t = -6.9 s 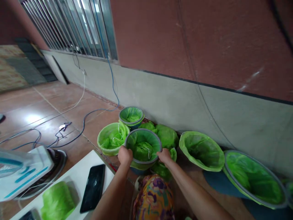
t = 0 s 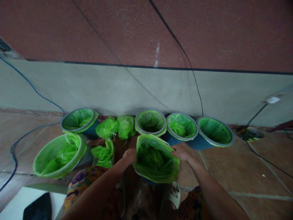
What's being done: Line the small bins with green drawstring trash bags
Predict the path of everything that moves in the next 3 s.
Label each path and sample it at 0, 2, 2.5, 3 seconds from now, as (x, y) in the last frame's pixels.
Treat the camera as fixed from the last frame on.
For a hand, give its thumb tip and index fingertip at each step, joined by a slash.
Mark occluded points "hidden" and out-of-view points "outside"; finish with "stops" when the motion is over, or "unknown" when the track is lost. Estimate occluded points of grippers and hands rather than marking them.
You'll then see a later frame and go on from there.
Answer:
left hand: (136, 158)/(136, 158) (139, 155)/(136, 149) (128, 150)/(127, 149) (134, 151)/(134, 152)
right hand: (171, 154)/(171, 155) (171, 152)/(173, 151) (181, 148)/(180, 149) (174, 145)/(174, 148)

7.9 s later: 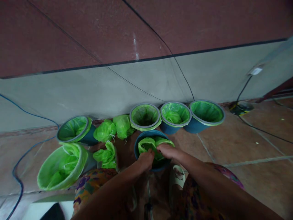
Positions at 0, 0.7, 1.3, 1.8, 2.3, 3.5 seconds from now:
left hand: (149, 162)/(154, 154) (149, 149)/(150, 153) (148, 145)/(148, 140) (162, 143)/(165, 144) unknown
right hand: (164, 155)/(159, 156) (156, 160)/(154, 149) (157, 137)/(155, 138) (159, 125)/(158, 124) (158, 138)/(153, 135) (155, 140)/(149, 139)

